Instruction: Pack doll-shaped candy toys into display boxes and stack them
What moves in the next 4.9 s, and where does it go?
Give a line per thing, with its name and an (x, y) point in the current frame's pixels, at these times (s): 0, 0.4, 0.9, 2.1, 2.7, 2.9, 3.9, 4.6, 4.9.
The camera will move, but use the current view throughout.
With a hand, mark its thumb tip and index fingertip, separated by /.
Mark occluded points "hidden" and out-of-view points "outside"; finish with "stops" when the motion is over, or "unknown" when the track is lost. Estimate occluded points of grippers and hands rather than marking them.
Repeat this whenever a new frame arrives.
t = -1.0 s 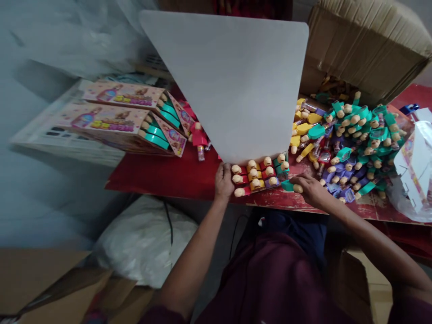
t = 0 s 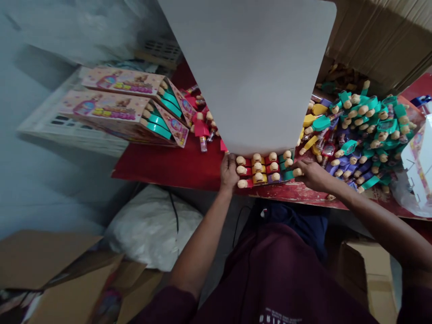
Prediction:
pink display box filled with dolls: (255, 103) (255, 105) (256, 103) (254, 101) (266, 150) (273, 212) (268, 160) (275, 157) (272, 156)
left hand: (231, 154)/(236, 160) (232, 153)/(236, 160) (231, 154)/(236, 162) (238, 166)/(229, 153) (164, 136)/(215, 150) (256, 212)/(258, 182) (282, 194)/(281, 179) (259, 180)/(259, 173) (249, 174)/(241, 164)
right hand: (297, 178)/(292, 171) (294, 179)/(289, 171) (288, 174)/(291, 171) (284, 177)/(294, 160) (351, 122)/(295, 126) (288, 191)/(279, 167) (278, 171)/(282, 149) (285, 170)/(286, 151) (286, 169)/(284, 151)

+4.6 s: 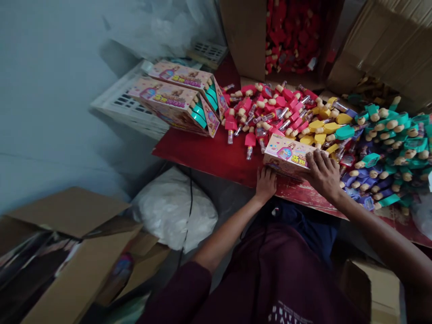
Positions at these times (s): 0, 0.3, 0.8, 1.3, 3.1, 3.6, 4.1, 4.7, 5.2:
pink display box filled with dolls: (294, 158) (293, 157) (293, 155) (295, 155) (204, 125) stops
pink folding display box with white interior: outside outside outside outside outside outside outside (430, 204) (379, 226)
left hand: (275, 179)/(276, 172) (266, 171)/(261, 161) (270, 171)/(262, 162) (276, 147)/(269, 134) unknown
right hand: (304, 172)/(308, 153) (306, 171)/(307, 153) (305, 171)/(301, 153) (314, 162)/(327, 147) (266, 199)/(265, 201) (425, 203)/outside outside outside (422, 230)/outside

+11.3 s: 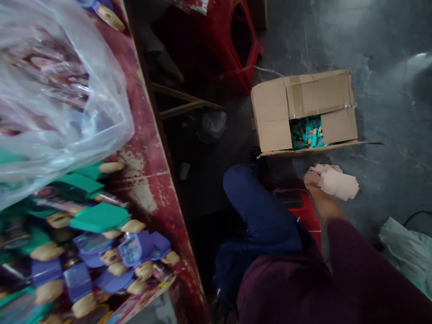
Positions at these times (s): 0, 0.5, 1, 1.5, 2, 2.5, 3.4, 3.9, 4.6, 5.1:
brown cardboard insert: hidden (307, 174) (286, 188) outside outside outside outside outside outside outside

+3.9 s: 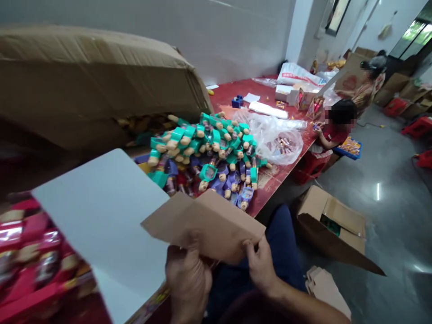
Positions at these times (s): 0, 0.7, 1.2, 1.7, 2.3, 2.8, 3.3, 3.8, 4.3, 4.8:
pink folding display box with white interior: (108, 238) (118, 245) (29, 256) outside outside outside (13, 229) (17, 229) stops
brown cardboard insert: (206, 227) (221, 204) (165, 291) (154, 300) (180, 268) (182, 255) (191, 249) (194, 249) (196, 250) (191, 252)
left hand: (203, 225)/(193, 223) (190, 268)/(192, 254) outside outside (160, 304)/(143, 294) (156, 295)/(138, 282) (167, 274)/(152, 268) (185, 253)/(185, 240) (205, 255)/(198, 237) (205, 268)/(197, 248)
right hand: (244, 240)/(244, 227) (246, 221)/(257, 195) (217, 254)/(195, 252) (209, 260)/(183, 266) (216, 239)/(201, 230) (224, 230)/(206, 221) (217, 224)/(205, 218) (212, 227)/(210, 226) (211, 246)/(197, 237) (204, 263)/(195, 244)

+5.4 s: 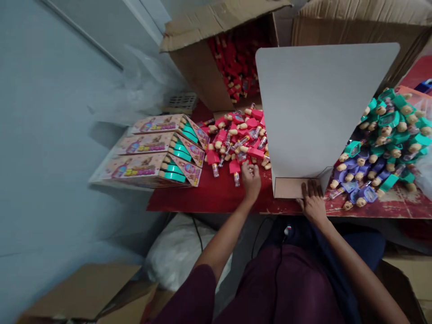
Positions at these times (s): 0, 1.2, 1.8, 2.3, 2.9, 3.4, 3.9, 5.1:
pink folding display box with white interior: (311, 126) (311, 126) (318, 126) (323, 131) (330, 132) (321, 123) (321, 123) (326, 130)
red doll candy toy: (248, 167) (263, 183) (306, 188) (284, 187) (279, 174) stops
red doll candy toy: hidden hidden hidden hidden hidden (243, 164) (238, 179) (279, 185)
left hand: (257, 167)/(251, 159) (265, 187)/(262, 184) (289, 208)/(286, 190) (299, 213)/(300, 197) (301, 216)/(300, 199) (250, 166)/(241, 162) (244, 206)/(235, 194) (289, 211)/(292, 200)
right hand: (299, 199)/(304, 184) (342, 207)/(340, 198) (303, 193)/(304, 186) (291, 190)/(282, 182) (280, 176)/(281, 172) (295, 199)/(295, 193) (269, 203)/(267, 198) (278, 188)/(283, 177)

